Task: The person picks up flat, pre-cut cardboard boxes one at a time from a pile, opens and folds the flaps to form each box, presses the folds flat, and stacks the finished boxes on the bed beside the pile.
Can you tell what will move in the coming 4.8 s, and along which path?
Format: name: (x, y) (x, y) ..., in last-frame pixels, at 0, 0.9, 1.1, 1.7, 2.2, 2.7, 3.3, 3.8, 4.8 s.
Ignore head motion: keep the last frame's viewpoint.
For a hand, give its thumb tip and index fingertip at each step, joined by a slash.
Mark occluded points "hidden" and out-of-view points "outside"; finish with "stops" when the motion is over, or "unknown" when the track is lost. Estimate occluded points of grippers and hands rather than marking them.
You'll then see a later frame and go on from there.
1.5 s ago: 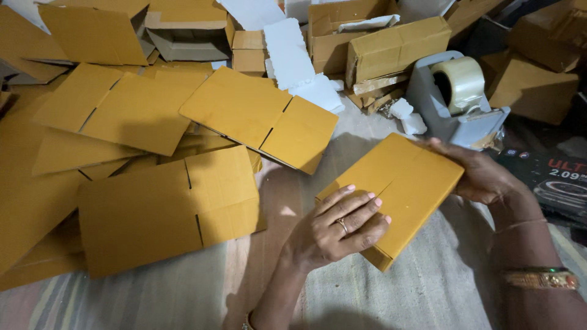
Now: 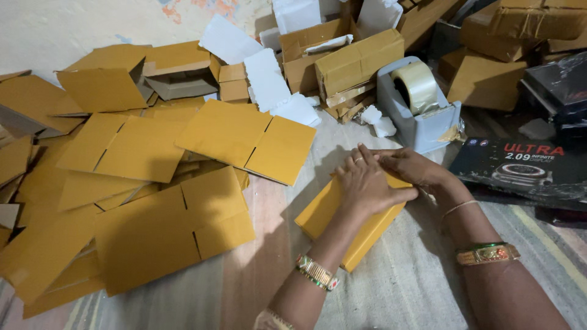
yellow-brown cardboard box: (353, 211) (363, 202) (355, 208) (355, 210) (356, 206) (336, 196) (339, 197) (340, 197) (344, 202)
left hand: (417, 197)/(363, 144) (371, 251)/(314, 204) (396, 223)/(346, 166) (391, 224)/(341, 166) (361, 258)/(296, 209) (305, 210)/(309, 202) (302, 211)/(306, 203) (302, 212)/(304, 202) (331, 233)/(314, 209)
right hand: (371, 156)/(361, 155) (371, 158)/(364, 159) (372, 158)/(365, 157) (372, 159)/(363, 159) (375, 159)/(365, 159) (364, 156)/(361, 141) (329, 182)/(324, 158) (308, 211)/(295, 184) (318, 187)/(318, 182)

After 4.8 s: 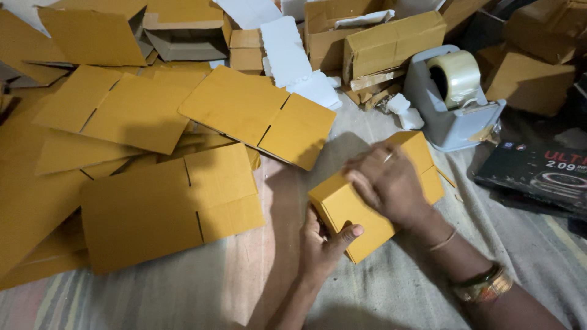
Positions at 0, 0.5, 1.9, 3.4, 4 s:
yellow-brown cardboard box: (376, 195) (377, 196) (321, 176) hidden hidden
yellow-brown cardboard box: (172, 207) (172, 207) (172, 207) (98, 236) (375, 160)
left hand: (359, 227)/(335, 199) (364, 233)/(340, 200) (273, 220)/(251, 197) (146, 270)/(17, 292) (321, 176)/(269, 132)
right hand: (351, 176)/(350, 171) (358, 173)/(356, 168) (425, 127)/(413, 128) (393, 144)/(389, 131) (445, 122)/(441, 93)

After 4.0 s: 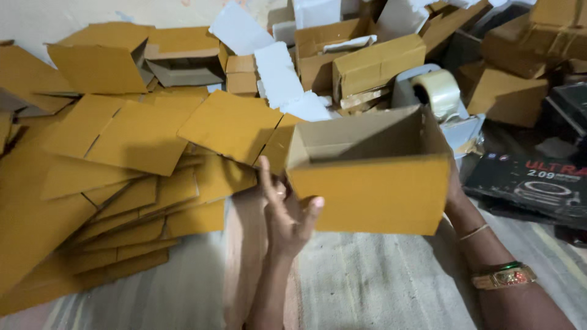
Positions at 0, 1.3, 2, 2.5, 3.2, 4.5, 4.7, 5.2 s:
yellow-brown cardboard box: (369, 176) (370, 183) (370, 184) (366, 185) (365, 187) (370, 194) stops
left hand: (314, 195)/(263, 154) (324, 216)/(307, 175) (340, 221)/(340, 189) (318, 209)/(323, 198) (305, 193)/(281, 165) (306, 202)/(313, 186) (315, 196)/(314, 186) (323, 204)/(330, 192)
right hand: (430, 139)/(426, 111) (441, 144)/(418, 134) (422, 160)/(411, 136) (458, 144)/(402, 162) (409, 180)/(408, 129) (421, 173)/(413, 169) (412, 175)/(407, 165) (337, 222)/(344, 182)

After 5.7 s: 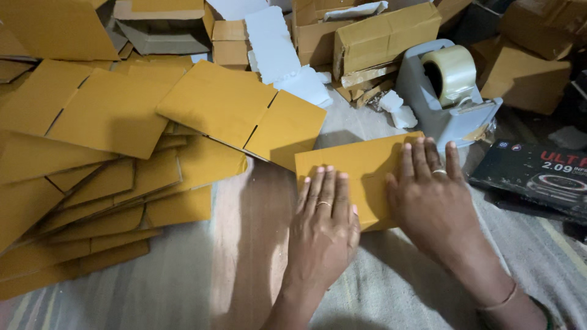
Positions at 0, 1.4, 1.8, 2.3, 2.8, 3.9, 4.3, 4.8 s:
yellow-brown cardboard box: (369, 182) (369, 184) (369, 184) (371, 184) (371, 185) (353, 178) (357, 181) (352, 181)
left hand: (355, 206)/(340, 173) (361, 213)/(320, 165) (360, 213)/(337, 167) (307, 180)/(295, 163) (299, 180)/(316, 185) (336, 257)/(326, 210) (329, 225)/(330, 206) (329, 221)/(329, 187)
right hand: (385, 179)/(399, 145) (372, 182)/(395, 135) (363, 190)/(368, 142) (407, 157)/(428, 130) (406, 156)/(426, 134) (410, 144)/(409, 128) (422, 169)/(409, 139) (404, 169)/(387, 161)

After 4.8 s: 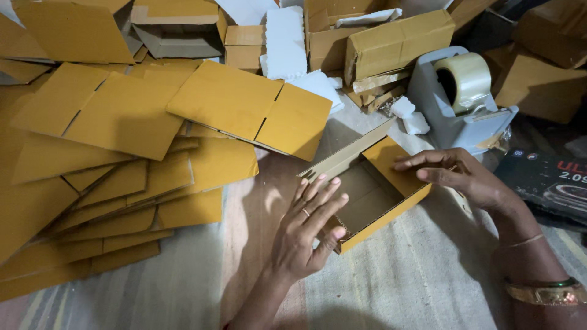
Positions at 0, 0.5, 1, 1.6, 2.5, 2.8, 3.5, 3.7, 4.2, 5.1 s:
left hand: (342, 228)/(342, 194) (347, 221)/(351, 197) (333, 217)/(329, 227) (327, 212)/(298, 176) (319, 216)/(322, 197) (324, 211)/(318, 193) (334, 228)/(311, 187) (335, 227)/(308, 185) (313, 200)/(288, 172) (425, 205)/(389, 127)
right hand: (418, 176)/(400, 168) (424, 183)/(403, 169) (421, 163)/(416, 167) (403, 172)/(407, 114) (402, 165)/(396, 156) (400, 152)/(403, 148) (408, 154)/(414, 147) (409, 152)/(403, 135) (407, 143)/(396, 123) (407, 147)/(394, 128)

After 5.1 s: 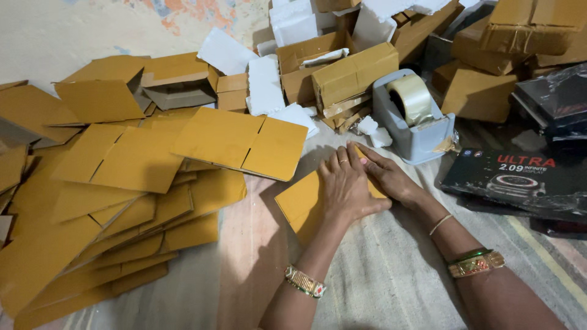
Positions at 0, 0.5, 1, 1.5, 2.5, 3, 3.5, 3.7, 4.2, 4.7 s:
left hand: (386, 206)/(345, 144) (336, 239)/(284, 186) (308, 206)/(300, 198) (302, 202)/(300, 199) (302, 212)/(300, 203) (292, 215)/(290, 203) (322, 222)/(257, 179) (365, 233)/(329, 159) (381, 219)/(351, 154) (347, 236)/(305, 172)
right hand: (360, 158)/(352, 143) (360, 160)/(352, 146) (364, 157)/(360, 142) (309, 196)/(296, 171) (359, 153)/(349, 157) (362, 152)/(349, 154) (358, 153)/(350, 155) (360, 157)/(352, 155) (359, 158)/(350, 151) (356, 158)/(349, 158)

